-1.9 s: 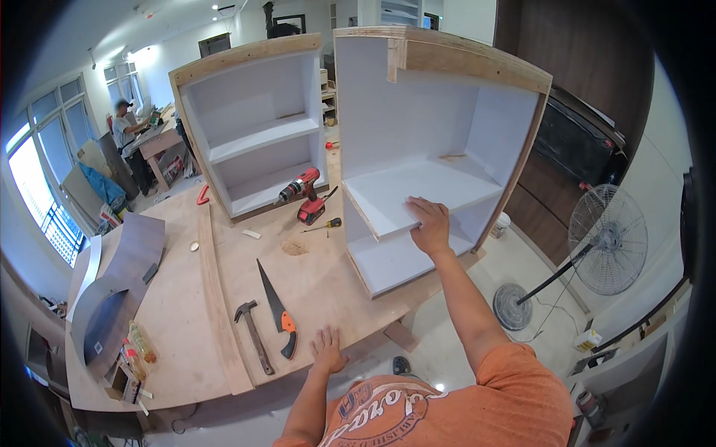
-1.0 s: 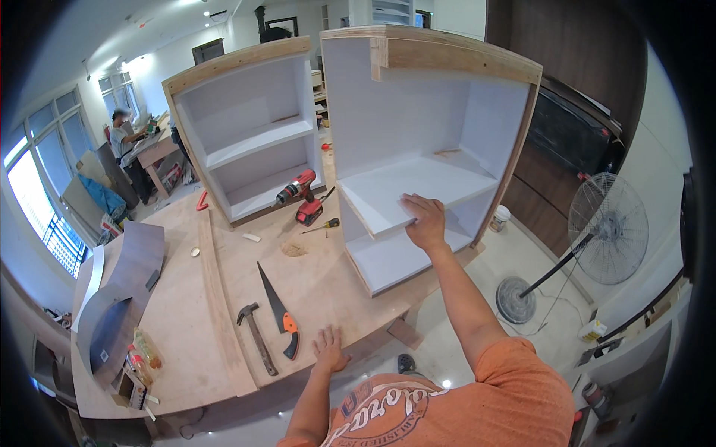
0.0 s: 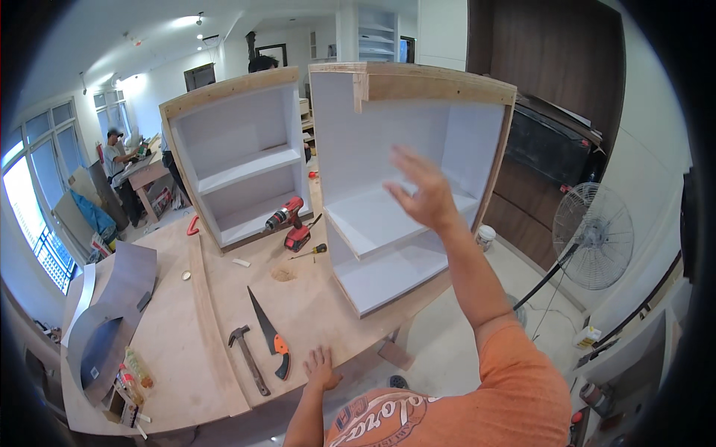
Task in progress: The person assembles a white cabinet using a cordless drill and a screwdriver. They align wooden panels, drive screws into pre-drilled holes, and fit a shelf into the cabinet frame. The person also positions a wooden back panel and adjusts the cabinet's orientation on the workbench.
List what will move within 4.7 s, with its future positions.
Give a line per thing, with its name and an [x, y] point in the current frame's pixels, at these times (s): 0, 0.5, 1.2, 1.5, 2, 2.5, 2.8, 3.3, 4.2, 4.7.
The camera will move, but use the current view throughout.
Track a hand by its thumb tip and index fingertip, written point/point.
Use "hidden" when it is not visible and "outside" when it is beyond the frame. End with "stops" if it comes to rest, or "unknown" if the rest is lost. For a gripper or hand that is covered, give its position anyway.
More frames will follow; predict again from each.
right hand: [390, 191]/[392, 161] [376, 116]/[378, 74] [387, 101]/[384, 71] [390, 102]/[388, 70] [389, 104]/[387, 66] [386, 105]/[386, 61] [378, 104]/[382, 53] [383, 97]/[382, 54] [381, 103]/[371, 54] [387, 96]/[372, 52]

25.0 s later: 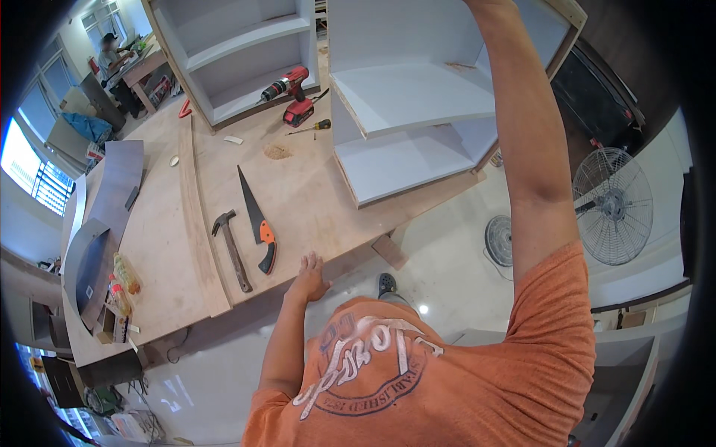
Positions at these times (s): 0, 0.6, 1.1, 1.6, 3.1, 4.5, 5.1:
left hand: [330, 284]/[318, 257] [330, 283]/[317, 257] [330, 283]/[318, 257] [330, 284]/[318, 258] [332, 282]/[315, 259] [326, 367]/[320, 369] [335, 314]/[332, 318]

